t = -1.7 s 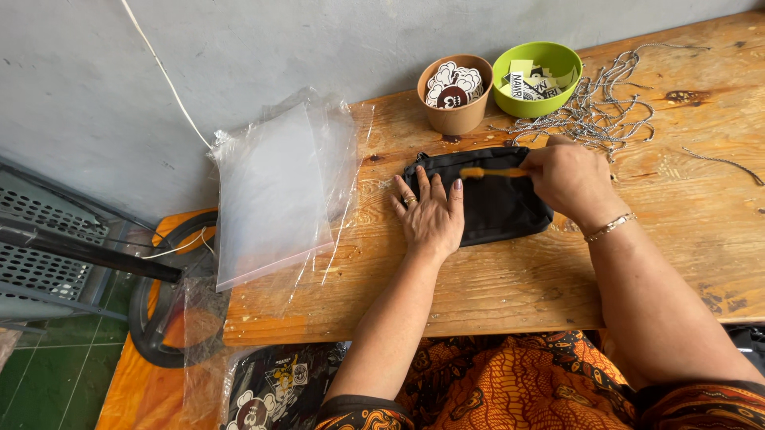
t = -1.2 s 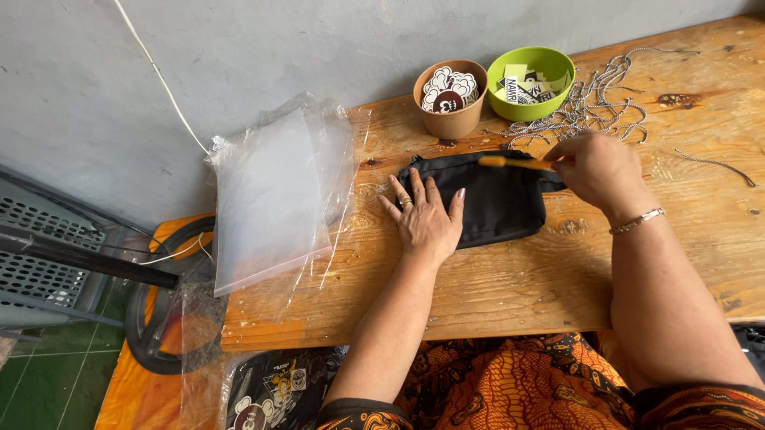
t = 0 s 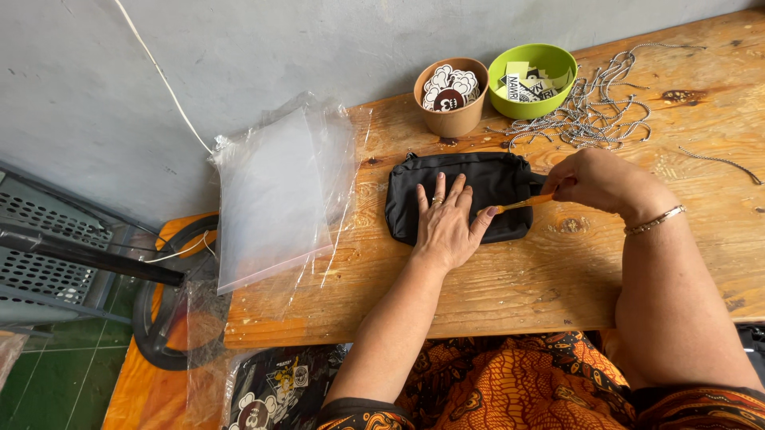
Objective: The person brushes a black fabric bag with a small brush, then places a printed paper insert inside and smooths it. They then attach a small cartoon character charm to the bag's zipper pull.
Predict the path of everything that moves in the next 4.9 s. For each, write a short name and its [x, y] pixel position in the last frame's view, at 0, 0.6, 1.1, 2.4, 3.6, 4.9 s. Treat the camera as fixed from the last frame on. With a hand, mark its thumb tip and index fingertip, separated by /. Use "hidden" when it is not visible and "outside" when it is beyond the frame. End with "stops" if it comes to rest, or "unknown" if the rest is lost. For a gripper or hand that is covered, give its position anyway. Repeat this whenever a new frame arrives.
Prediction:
black fabric pouch with white print: [459, 198] [458, 198] [459, 198] [463, 197] [455, 197] [436, 195]
orange toothbrush: [528, 202] [540, 178] [504, 170] [466, 163] [503, 126] [524, 167]
left hand: [493, 209]/[470, 193] [494, 211]/[476, 183] [500, 215]/[476, 187] [503, 221]/[489, 190] [536, 235]/[478, 163] [491, 206]/[484, 179]
right hand: [558, 196]/[548, 198] [580, 172]/[567, 167] [528, 171]/[522, 169] [487, 151]/[476, 156] [506, 174]/[506, 162] [541, 203]/[547, 202]

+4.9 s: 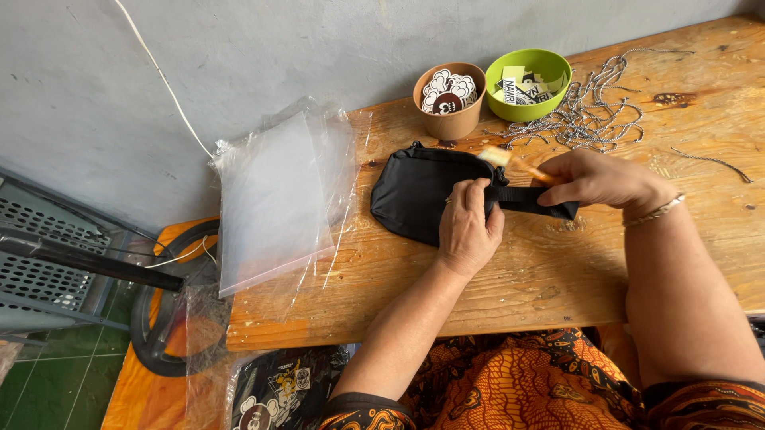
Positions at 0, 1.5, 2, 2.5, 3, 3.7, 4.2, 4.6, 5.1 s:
black fabric pouch with white print: [440, 196] [459, 195] [455, 196] [455, 195] [451, 192] [445, 193] [438, 170] [445, 177] [503, 189]
orange toothbrush: [526, 168] [492, 174] [485, 179] [489, 166] [506, 153] [502, 142] [545, 105] [525, 115] [579, 95]
left hand: [494, 206]/[487, 181] [488, 186]/[487, 207] [480, 193]/[449, 182] [539, 230]/[499, 212] [526, 235]/[489, 204] [523, 232]/[477, 194] [471, 189]/[458, 172] [429, 174]/[423, 166] [437, 191]/[445, 176]
right hand: [543, 203]/[549, 203] [506, 208]/[507, 194] [505, 202]/[507, 196] [504, 202]/[510, 191] [507, 194]/[522, 187] [495, 190]/[505, 183] [520, 138]/[527, 153] [524, 141]/[512, 143] [562, 151]/[558, 147]

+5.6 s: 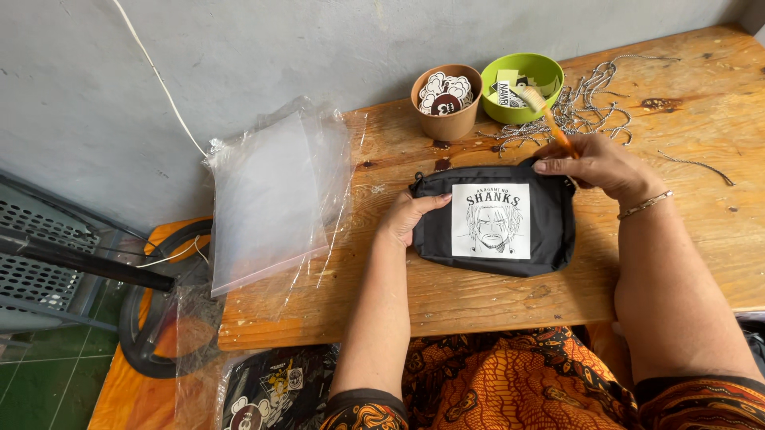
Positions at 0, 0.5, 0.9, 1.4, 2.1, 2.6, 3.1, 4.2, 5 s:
orange toothbrush: [552, 124] [477, 175] [475, 161] [472, 161] [464, 171] [468, 168] [485, 173] [541, 182] [486, 182]
left hand: [450, 200]/[449, 192] [458, 202]/[457, 188] [455, 200]/[453, 189] [447, 206]/[445, 199] [464, 184]/[431, 173] [469, 218]/[468, 204] [503, 223]/[486, 188] [500, 230]/[465, 182] [499, 222]/[464, 186]
right hand: [538, 168]/[536, 162] [477, 204]/[487, 163] [475, 201]/[492, 165] [477, 210]/[489, 183] [468, 209]/[479, 180] [475, 199]/[480, 158] [509, 176]/[504, 170] [571, 178]/[568, 176] [509, 180]/[502, 178]

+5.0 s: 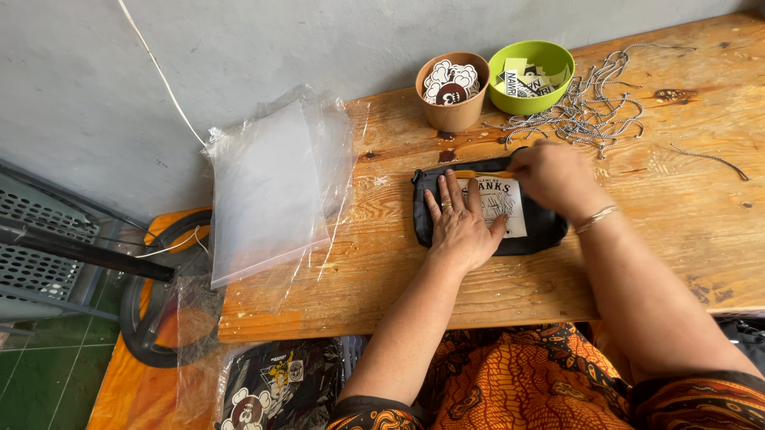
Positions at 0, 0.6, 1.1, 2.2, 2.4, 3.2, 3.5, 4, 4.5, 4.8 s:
orange toothbrush: [493, 174] [504, 176] [543, 176] [522, 176] [564, 166] [506, 213] [504, 214] [501, 221] [521, 205] [506, 211]
left hand: [505, 215]/[470, 178] [503, 217]/[490, 187] [503, 217]/[490, 187] [503, 215]/[488, 181] [503, 215]/[486, 179] [481, 189]/[450, 167] [473, 188]/[463, 165] [474, 186]/[472, 171] [479, 186]/[472, 167] [472, 183]/[445, 161]
right hand: [516, 173]/[509, 170] [524, 178]/[521, 174] [569, 174]/[563, 168] [546, 176]/[542, 173] [596, 166]/[587, 166] [521, 210]/[520, 211] [529, 211]/[525, 210] [517, 218]/[510, 219] [548, 201]/[542, 199] [535, 207]/[529, 207]

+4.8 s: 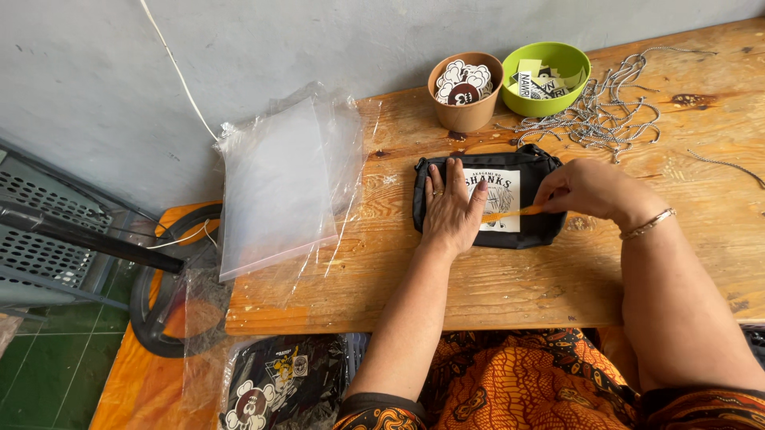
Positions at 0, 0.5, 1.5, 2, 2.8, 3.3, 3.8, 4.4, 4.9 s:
orange toothbrush: [516, 213] [511, 190] [563, 180] [546, 172] [565, 197] [554, 174] [563, 184] [525, 200] [534, 152]
left hand: [483, 183]/[456, 160] [487, 181]/[458, 158] [495, 198]/[463, 163] [483, 192]/[472, 164] [488, 194]/[465, 164] [490, 196]/[472, 160] [486, 194]/[472, 162] [483, 182]/[461, 154] [480, 176]/[449, 146]
right hand: [546, 209]/[540, 208] [527, 191]/[525, 186] [592, 184]/[588, 180] [577, 171]/[568, 171] [600, 196]/[593, 192] [590, 171]/[579, 171] [601, 183]/[590, 180] [542, 193]/[537, 193] [548, 163]/[547, 156]

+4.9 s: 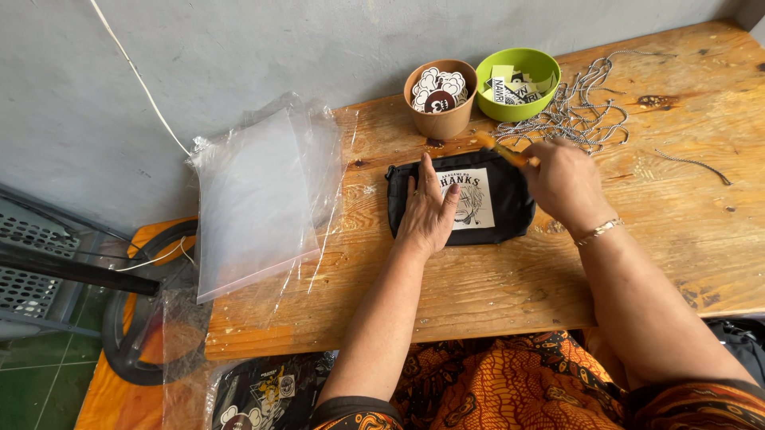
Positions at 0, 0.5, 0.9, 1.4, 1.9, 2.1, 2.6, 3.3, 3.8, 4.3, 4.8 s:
orange toothbrush: [512, 156] [481, 197] [492, 170] [451, 181] [491, 155] [483, 166] [504, 172] [491, 224] [488, 231] [524, 201] [546, 163]
left hand: [460, 184]/[428, 154] [467, 187]/[429, 150] [490, 205]/[467, 172] [510, 220]/[503, 191] [508, 220]/[495, 188] [513, 223]/[494, 191] [505, 212]/[430, 157] [448, 173]/[428, 157] [456, 172]/[437, 159] [473, 200]/[456, 167] [475, 199]/[455, 168]
right hand: [526, 167]/[524, 160] [493, 204]/[493, 200] [509, 176]/[510, 173] [478, 169]/[472, 179] [506, 155]/[504, 157] [508, 166]/[505, 164] [534, 172]/[530, 172] [518, 218]/[516, 223] [504, 225]/[502, 224] [559, 196]/[553, 198] [577, 162]/[574, 164]

